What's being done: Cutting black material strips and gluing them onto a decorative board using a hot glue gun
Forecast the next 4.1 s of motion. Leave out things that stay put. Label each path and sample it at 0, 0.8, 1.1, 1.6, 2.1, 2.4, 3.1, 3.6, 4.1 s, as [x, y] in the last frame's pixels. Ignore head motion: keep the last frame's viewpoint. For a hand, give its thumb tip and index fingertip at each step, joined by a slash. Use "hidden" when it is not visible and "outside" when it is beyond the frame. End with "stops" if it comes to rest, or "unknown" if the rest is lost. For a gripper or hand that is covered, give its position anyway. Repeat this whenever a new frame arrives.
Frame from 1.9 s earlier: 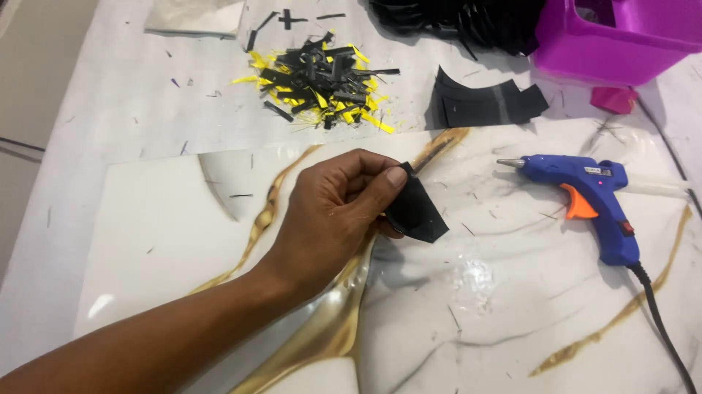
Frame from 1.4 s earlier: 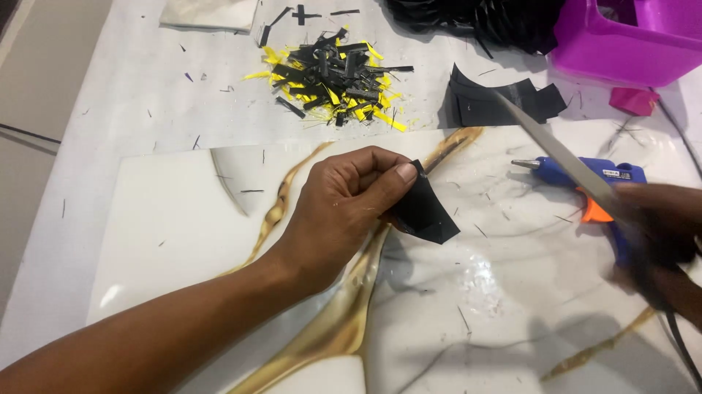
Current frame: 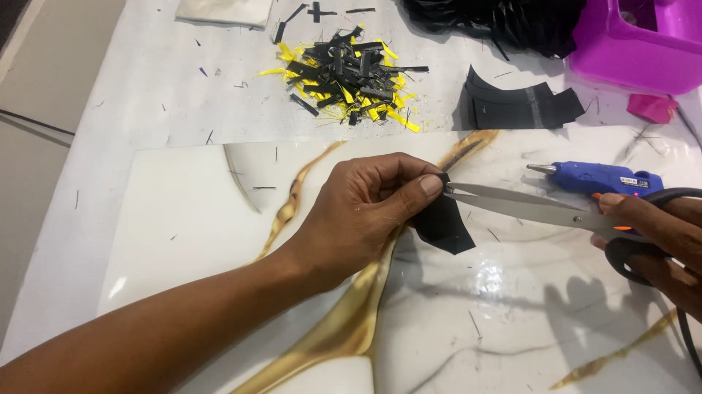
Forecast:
folded black ribbon piece: [443, 218] [442, 218] [442, 220] [442, 222] [443, 221] [444, 223] [442, 227] [437, 232] [432, 244]
black-handled scissors: [579, 219] [587, 221] [580, 224] [579, 224] [579, 226] [579, 229] [572, 231] [578, 236] [585, 247]
left hand: [436, 183]/[448, 193] [437, 179]/[448, 197] [439, 182]/[449, 195] [435, 182]/[448, 192] [436, 181]/[450, 193] [437, 182]/[451, 195] [438, 185]/[452, 197] [440, 188]/[450, 207] [443, 198]/[449, 216]
right hand: [610, 248]/[598, 198] [625, 242]/[619, 202] [614, 255]/[613, 203] [612, 252]/[612, 202] [625, 253]/[608, 216] [619, 255]/[618, 206] [605, 260]/[604, 209] [624, 259]/[619, 215] [629, 277]/[621, 221]

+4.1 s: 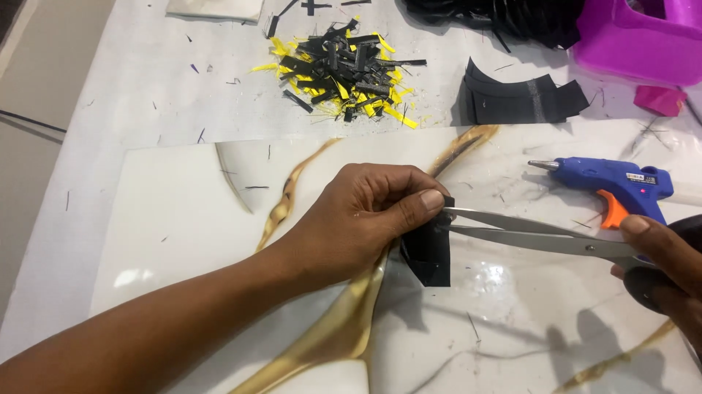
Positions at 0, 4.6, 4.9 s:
folded black ribbon piece: [429, 246] [438, 222] [436, 226]
left hand: [440, 199]/[447, 218] [432, 187]/[442, 206] [435, 192]/[444, 210]
right hand: [636, 276]/[628, 219] [623, 242]/[601, 212] [471, 198]/[477, 197]

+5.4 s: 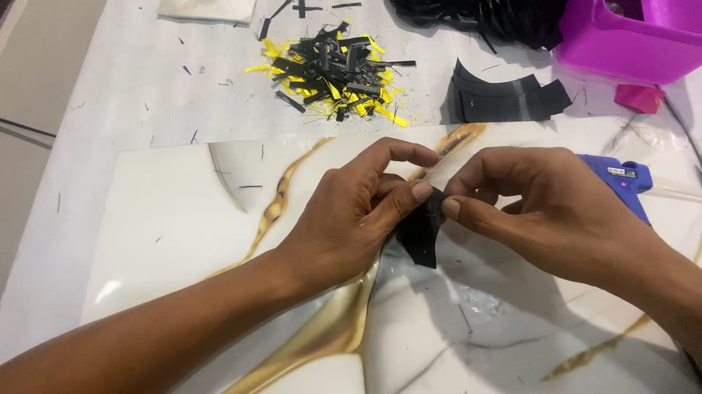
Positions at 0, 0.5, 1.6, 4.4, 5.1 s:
folded black ribbon piece: [421, 225] [425, 217] [451, 176] [459, 34] [459, 34]
left hand: [429, 185]/[436, 168] [421, 173]/[432, 151] [433, 211]/[425, 128] [416, 171]/[383, 217] [410, 166]/[386, 216]
right hand: [447, 206]/[453, 218] [449, 204]/[459, 223] [484, 174]/[491, 185] [544, 64]/[571, 71] [544, 94]/[550, 71]

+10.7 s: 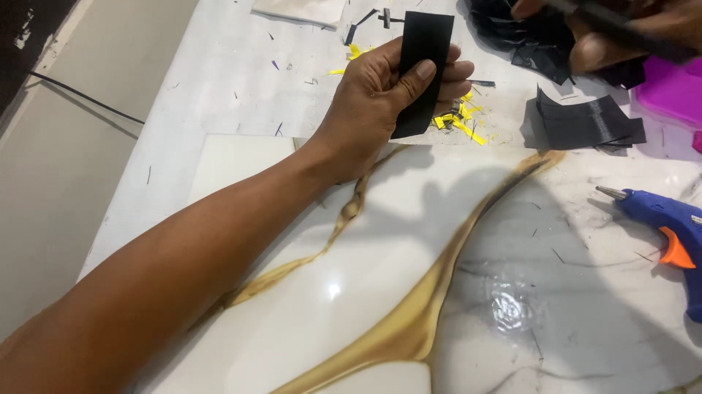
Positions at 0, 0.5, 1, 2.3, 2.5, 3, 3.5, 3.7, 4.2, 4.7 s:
black-handled scissors: hidden hidden [544, 41] [508, 45] [509, 46] [553, 45] [555, 47] [534, 61] [526, 60] [520, 60]
flat black ribbon strip: [422, 74] [423, 76] [426, 87] [426, 94] [425, 96] [423, 93] [416, 83] [424, 88] [427, 91] [429, 93]
left hand: [435, 65]/[454, 52] [433, 63]/[454, 36] [428, 49]/[459, 49] [427, 51]/[462, 46] [427, 53]/[461, 49] [422, 50]/[457, 50] [426, 52]/[448, 54] [435, 62]/[456, 54] [440, 67]/[457, 64] [441, 69]/[455, 67]

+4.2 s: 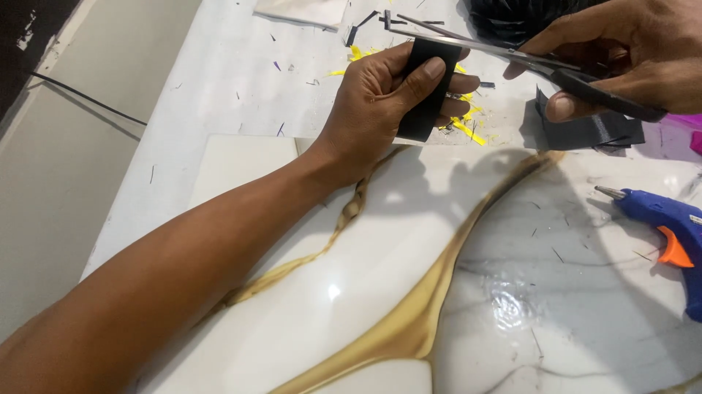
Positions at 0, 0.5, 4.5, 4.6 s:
flat black ribbon strip: [427, 89] [428, 91] [479, 120] [492, 138]
left hand: [439, 64]/[456, 61] [440, 66]/[454, 64] [497, 107]/[515, 35] [515, 128]/[532, 49]

